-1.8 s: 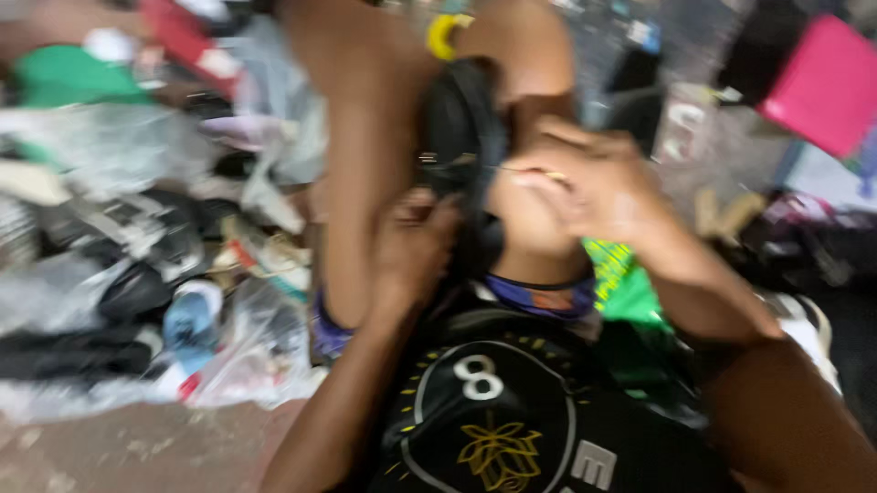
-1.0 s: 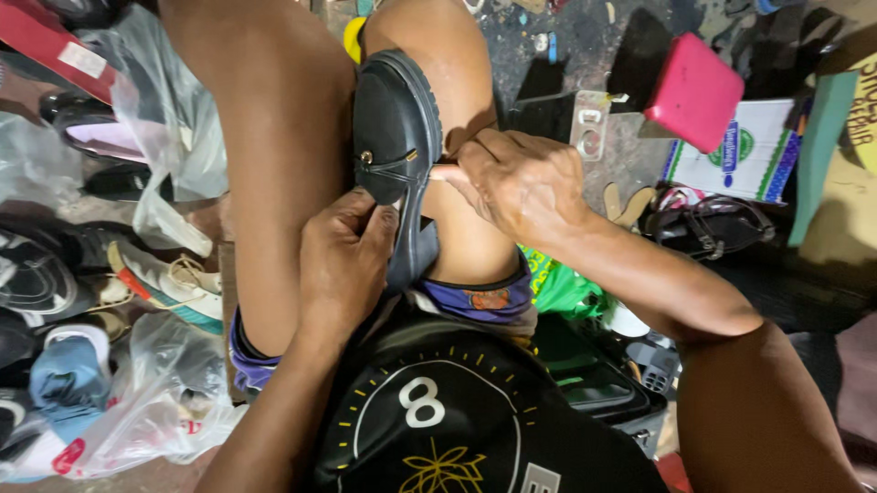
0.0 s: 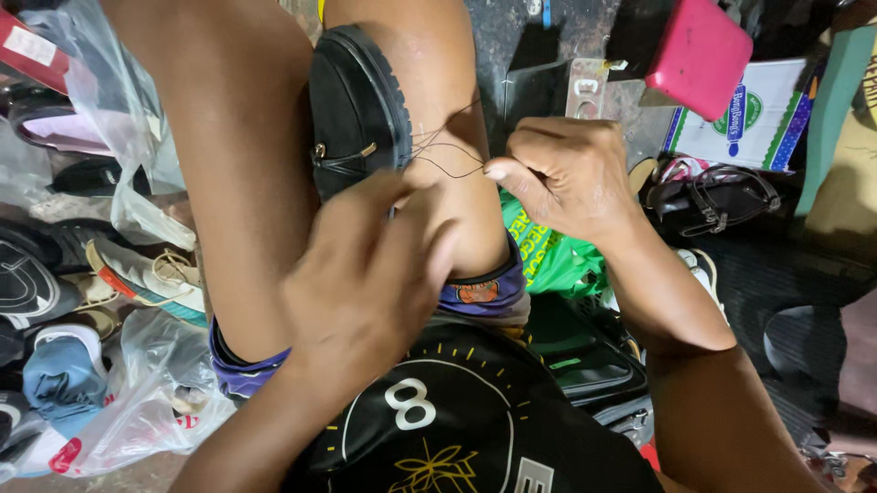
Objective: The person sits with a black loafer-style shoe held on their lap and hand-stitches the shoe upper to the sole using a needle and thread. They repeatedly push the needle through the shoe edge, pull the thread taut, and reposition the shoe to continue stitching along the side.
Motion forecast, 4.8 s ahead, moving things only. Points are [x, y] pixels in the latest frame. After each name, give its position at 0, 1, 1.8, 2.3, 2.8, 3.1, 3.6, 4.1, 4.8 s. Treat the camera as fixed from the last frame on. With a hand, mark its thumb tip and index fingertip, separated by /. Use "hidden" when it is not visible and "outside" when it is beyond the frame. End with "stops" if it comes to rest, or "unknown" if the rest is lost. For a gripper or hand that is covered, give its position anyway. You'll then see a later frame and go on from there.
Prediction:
wooden-handled stitching awl: hidden hidden hidden [512, 161] [539, 155] [494, 170] [473, 169] [452, 167] [442, 162]
dark sewing thread: [449, 153] hidden [441, 173] [426, 142] [448, 149] [453, 151] [451, 151] [365, 184] [268, 222]
left hand: [440, 236]/[428, 202] [441, 223]/[421, 100] [457, 227]/[415, 97] [343, 229]/[338, 185] [351, 221]/[334, 212] [360, 209]/[333, 226] [360, 205]/[334, 229] [295, 233]/[286, 262] [313, 224]/[295, 237]
right hand: [486, 168]/[534, 170] [429, 186]/[435, 171] [760, 42]/[743, 36] [499, 154]/[473, 126] [519, 154]/[517, 126] [516, 174]/[505, 158] [494, 190]/[483, 179] [365, 203]/[415, 93] [372, 206]/[412, 93]

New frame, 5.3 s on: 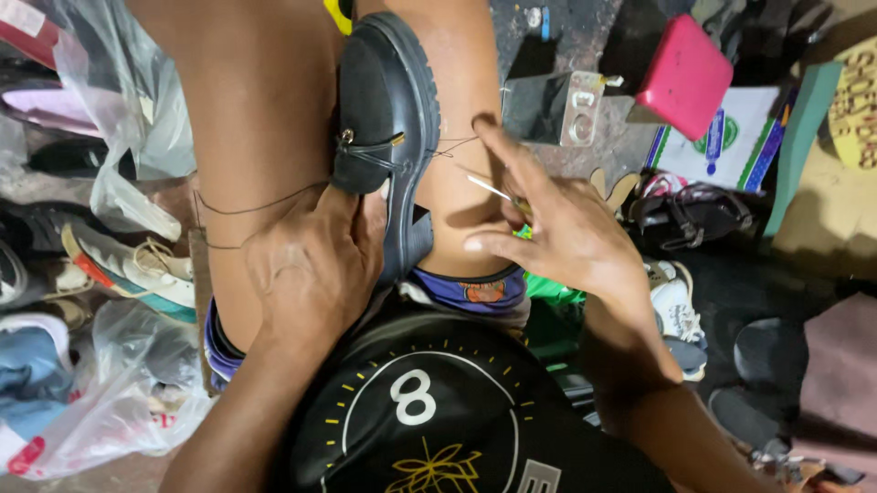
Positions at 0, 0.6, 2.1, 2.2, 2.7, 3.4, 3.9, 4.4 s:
wooden-handled stitching awl: [517, 203] [490, 171] [502, 143] [544, 116] [504, 177] [450, 168] [450, 162] [449, 151]
dark sewing thread: [247, 212] [227, 164] [230, 214] [229, 219] [223, 213] stops
left hand: [372, 195]/[360, 199] [346, 232]/[336, 234] [391, 248]/[361, 204] [407, 249]/[373, 208] [410, 212]/[417, 177] [393, 227]/[400, 185] [403, 226]/[408, 189] [402, 220]/[389, 228]
right hand: [461, 243]/[487, 112] [447, 182]/[468, 184] [510, 85]/[500, 106] [554, 80]/[530, 100] [485, 171]/[474, 141] [456, 181]/[437, 150] [469, 168]/[443, 149] [483, 153]/[440, 138]

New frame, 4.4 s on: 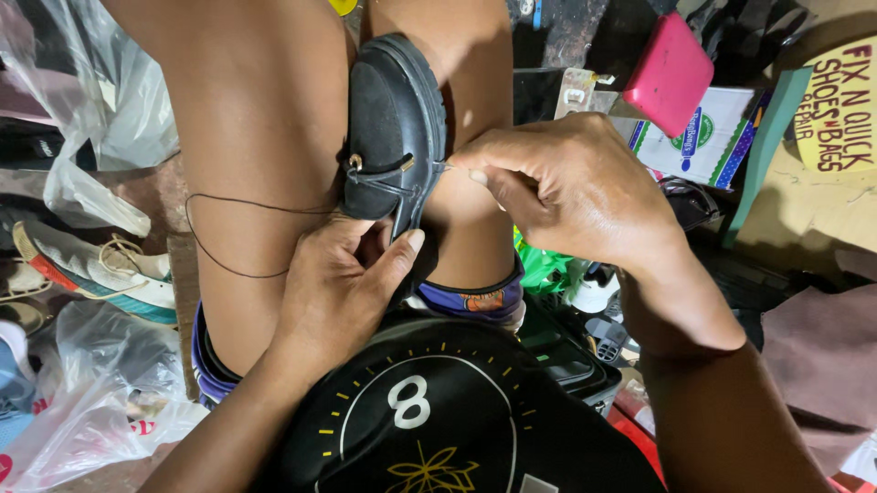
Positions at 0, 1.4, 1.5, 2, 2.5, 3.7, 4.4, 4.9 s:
black loafer shoe: [393, 164] [420, 179] [420, 179] [420, 179] [423, 184] [403, 179] stops
wooden-handled stitching awl: [469, 171] [502, 167] [507, 171] [509, 183] [527, 184] [485, 169] [480, 171] [476, 172]
dark sewing thread: [212, 233] [205, 217] [206, 213] [362, 222] hidden hidden hidden [466, 158]
left hand: [416, 239]/[401, 247] [339, 253]/[331, 206] [343, 242]/[335, 209] [331, 288]/[341, 295] [404, 240]/[413, 253] [395, 232]/[415, 210] [389, 235]/[411, 221] [391, 229]/[408, 235]
right hand: [503, 174]/[460, 158] [494, 172]/[494, 171] [495, 173]/[494, 173] [507, 184]/[499, 178] [507, 192]/[499, 177] [485, 182]/[479, 164] [446, 210]/[478, 189] [453, 193]/[518, 176]

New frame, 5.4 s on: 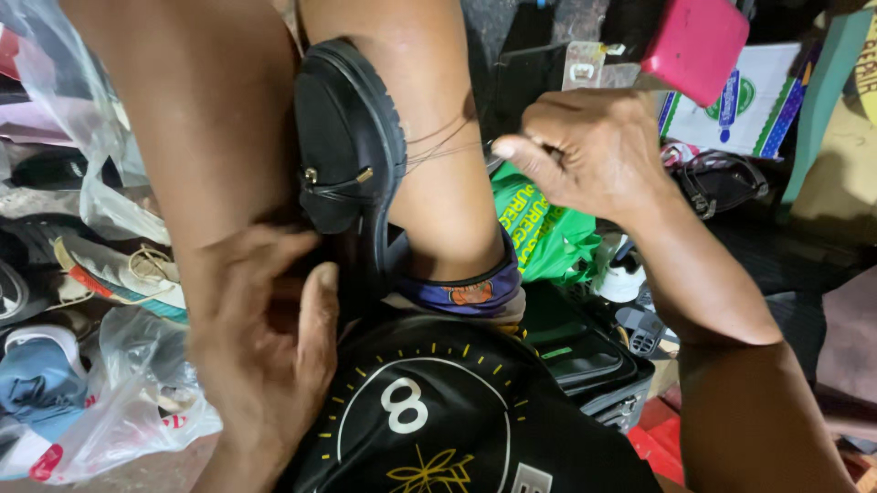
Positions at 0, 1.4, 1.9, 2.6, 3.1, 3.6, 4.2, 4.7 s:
wooden-handled stitching awl: [491, 145] hidden hidden hidden [462, 167] [489, 142] [434, 170] [451, 183]
dark sewing thread: [441, 144] [416, 155] [432, 194] [439, 185] [424, 171] [421, 152] [254, 257] [188, 224]
left hand: [325, 264]/[307, 234] [385, 229]/[404, 151] [450, 235]/[439, 112] [451, 239]/[420, 112] [431, 245]/[384, 124] [327, 256]/[309, 220] [111, 303]/[116, 363] [303, 243]/[251, 200]
right hand: [493, 142]/[552, 149] [434, 183]/[446, 163] [448, 174]/[450, 166] [793, 45]/[763, 41] [465, 155]/[455, 114] [458, 172]/[467, 103] [358, 194]/[394, 113] [399, 228]/[415, 98]

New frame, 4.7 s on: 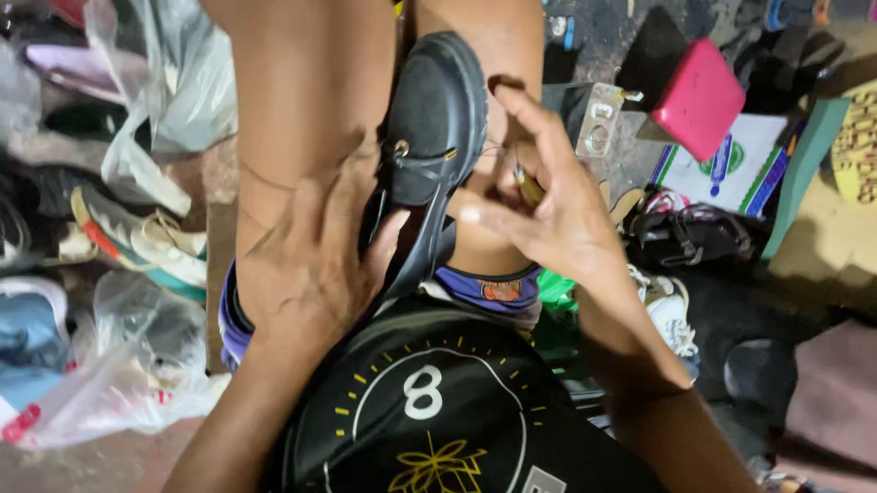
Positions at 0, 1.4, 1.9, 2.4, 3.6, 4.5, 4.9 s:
wooden-handled stitching awl: [523, 181] [497, 158] [523, 133] [633, 133] [508, 161] [464, 144] [535, 156]
dark sewing thread: [267, 185] [260, 187] [268, 188] [282, 217] [283, 219] [283, 219] [265, 217]
left hand: [386, 214]/[353, 167] [402, 207]/[368, 237] [387, 215]/[360, 246] [430, 246]/[405, 210] [451, 225]/[453, 179] [443, 222]/[437, 191] [228, 247]/[254, 244]
right hand: [465, 216]/[506, 102] [453, 128]/[470, 152] [496, 97]/[502, 130] [650, 100]/[613, 98] [516, 170]/[496, 145] [478, 151]/[483, 138] [513, 161]/[505, 144]

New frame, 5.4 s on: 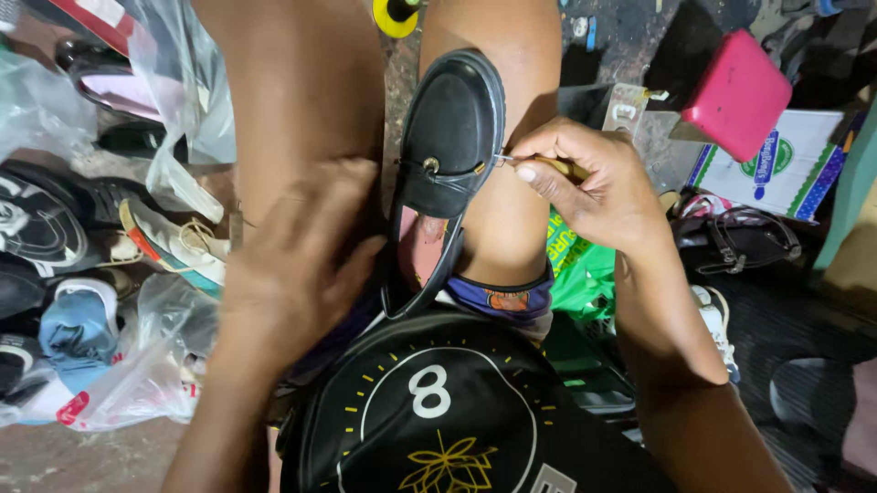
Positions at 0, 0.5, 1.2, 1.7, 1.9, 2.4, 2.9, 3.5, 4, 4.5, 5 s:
black loafer shoe: [447, 171] [447, 171] [442, 176] [438, 181] [437, 174] [428, 173] [433, 173] [436, 177] [469, 126] stops
wooden-handled stitching awl: [548, 164] [544, 170] [558, 178] [557, 157] [551, 146] [528, 159] [484, 170] [524, 167] [578, 176] [578, 181] [577, 187]
dark sewing thread: [249, 222] [263, 212] hidden hidden hidden hidden hidden [514, 143] [506, 153] [521, 185] [530, 197]
left hand: [338, 248]/[316, 215] [345, 262]/[334, 254] [421, 226]/[435, 209] [433, 223]/[450, 204] [433, 222]/[450, 207] [426, 225]/[436, 200] [431, 219]/[448, 197] [427, 222]/[443, 219] [432, 243]/[415, 210] [498, 184]/[498, 173] [487, 201]/[510, 115]
right hand: [523, 168]/[520, 159] [524, 175]/[517, 161] [531, 179]/[521, 165] [535, 167]/[521, 159] [527, 162]/[511, 155] [503, 174]/[497, 157] [498, 195]/[511, 162] [492, 175]/[552, 171] [544, 176]/[593, 182] [505, 235]/[555, 191] [550, 211]/[559, 214]

